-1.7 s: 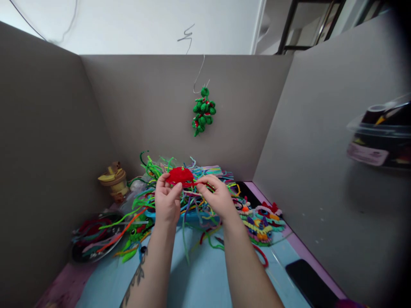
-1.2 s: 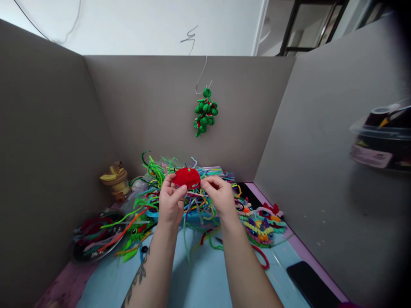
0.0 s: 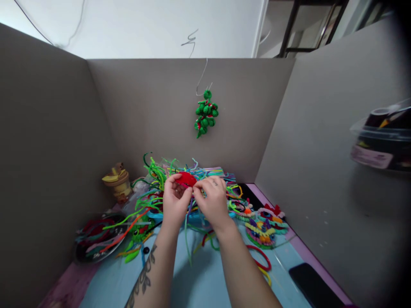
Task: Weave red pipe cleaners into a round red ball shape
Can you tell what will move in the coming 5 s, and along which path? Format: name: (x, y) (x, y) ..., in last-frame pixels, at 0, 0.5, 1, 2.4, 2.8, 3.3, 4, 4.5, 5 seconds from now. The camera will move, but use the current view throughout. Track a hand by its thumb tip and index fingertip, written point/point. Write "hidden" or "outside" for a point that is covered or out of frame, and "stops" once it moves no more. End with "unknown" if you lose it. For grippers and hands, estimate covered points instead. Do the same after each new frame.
red woven pipe cleaner ball: (186, 181) (185, 180) (178, 179) (198, 179) (198, 179) (199, 178) (191, 178) stops
left hand: (192, 186)/(181, 176) (191, 187)/(180, 176) (177, 181)/(168, 175) (192, 190)/(196, 181) (190, 192)/(196, 182) (186, 185)/(182, 173) (190, 184)/(190, 177) (188, 183)/(182, 170) (192, 184)/(180, 172)
right hand: (195, 187)/(194, 190) (196, 186)/(194, 189) (189, 192)/(192, 190) (203, 183)/(200, 187) (200, 184)/(198, 188) (204, 180)/(201, 184) (200, 181)/(198, 184) stops

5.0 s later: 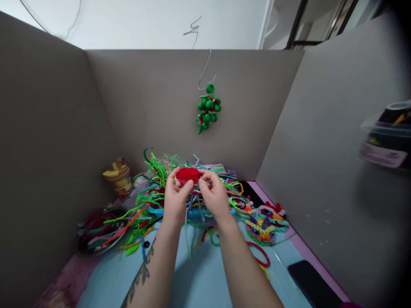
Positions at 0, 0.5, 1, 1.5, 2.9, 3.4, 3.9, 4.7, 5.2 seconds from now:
red woven pipe cleaner ball: (189, 175) (186, 175) (184, 175) (181, 172) (186, 175) (188, 174) (187, 175) (185, 174) (196, 177)
left hand: (192, 180)/(180, 168) (190, 181)/(177, 169) (186, 179)/(175, 170) (185, 179)/(172, 170) (187, 180)/(181, 175) (190, 180)/(177, 173) (189, 180)/(177, 172) (188, 180)/(168, 168) (200, 187)/(180, 167)
right hand: (201, 180)/(200, 182) (200, 181)/(198, 183) (197, 184)/(196, 188) (195, 185)/(193, 186) (188, 188)/(182, 187) (199, 179)/(199, 183) (196, 182)/(195, 183) (191, 189)/(188, 193) (203, 180)/(198, 182)

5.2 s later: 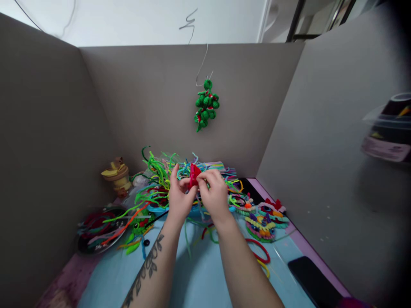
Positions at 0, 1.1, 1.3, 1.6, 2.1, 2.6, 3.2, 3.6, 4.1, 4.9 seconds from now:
red woven pipe cleaner ball: (195, 175) (197, 178) (193, 184) (192, 182) (194, 177) (190, 176) (194, 172) stops
left hand: (198, 186)/(178, 166) (197, 181)/(187, 171) (197, 181)/(183, 171) (193, 179)/(183, 173) (198, 180)/(191, 172) (193, 179)/(184, 172) (189, 177)/(175, 165) (188, 178)/(186, 168) (182, 176)/(180, 166) (183, 176)/(175, 169)
right hand: (201, 179)/(196, 181) (208, 178)/(208, 184) (205, 181)/(206, 189) (207, 175)/(210, 181) (211, 171)/(211, 175) (198, 176)/(200, 179) (204, 173)/(202, 173) stops

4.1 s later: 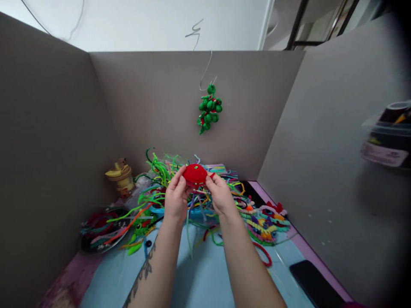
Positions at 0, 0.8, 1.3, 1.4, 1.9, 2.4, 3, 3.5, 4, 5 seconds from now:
red woven pipe cleaner ball: (195, 175) (195, 173) (199, 171) (197, 169) (192, 172) (187, 172) (188, 172) (193, 175) (196, 173) (191, 174)
left hand: (185, 176)/(184, 167) (187, 176)/(179, 170) (203, 185)/(199, 174) (200, 183)/(196, 175) (193, 179)/(185, 172) (187, 177)/(180, 171) (190, 179)/(182, 173) (194, 179)/(187, 171) (196, 179)/(188, 169) (198, 183)/(181, 167)

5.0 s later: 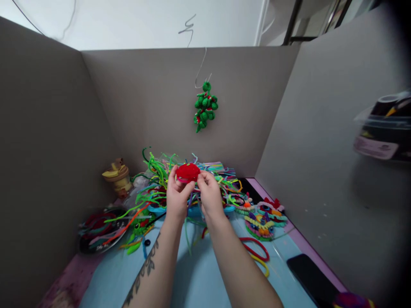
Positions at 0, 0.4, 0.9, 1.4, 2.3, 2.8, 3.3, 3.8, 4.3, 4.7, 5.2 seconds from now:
red woven pipe cleaner ball: (187, 173) (183, 178) (179, 175) (180, 178) (187, 175) (189, 175) (187, 175) (192, 177) (192, 176) (194, 177) (190, 175)
left hand: (194, 181)/(177, 166) (191, 180)/(168, 165) (189, 180)/(167, 166) (190, 182)/(170, 166) (185, 178)/(184, 168) (183, 178)/(183, 166) (181, 177)/(183, 166) (190, 184)/(184, 168) (191, 183)/(185, 168) (196, 186)/(188, 169) (185, 177)/(183, 168)

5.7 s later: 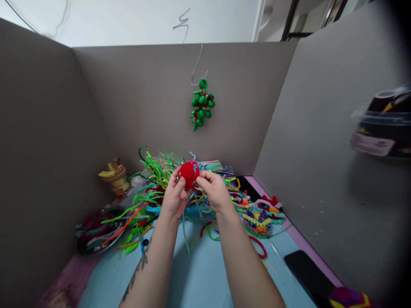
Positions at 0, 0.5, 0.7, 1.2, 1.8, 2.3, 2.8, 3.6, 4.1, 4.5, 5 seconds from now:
red woven pipe cleaner ball: (189, 174) (191, 175) (191, 174) (187, 177) (91, 189) (96, 181) (111, 178) (139, 168) (176, 170) (169, 169) (179, 172)
red pipe cleaner: hidden hidden hidden hidden (160, 191) (156, 186) (154, 183) (191, 179) (187, 182) (185, 181) (188, 184)
left hand: (184, 176)/(182, 168) (187, 177)/(185, 168) (188, 178)/(185, 168) (184, 178)/(180, 170) (92, 191)/(65, 188) (89, 188)/(73, 174) (121, 186)/(124, 177) (149, 180)/(151, 169) (185, 184)/(186, 177) (178, 180)/(180, 177) (185, 183)/(188, 184)
right hand: (196, 178)/(198, 182) (198, 176)/(199, 178) (198, 175)/(198, 178) (195, 179)/(195, 177) (167, 192)/(160, 191) (157, 188)/(157, 192) (153, 181)/(158, 184) (194, 168)/(191, 165) (188, 186)/(184, 191) (190, 188)/(185, 190) (192, 184)/(188, 185)

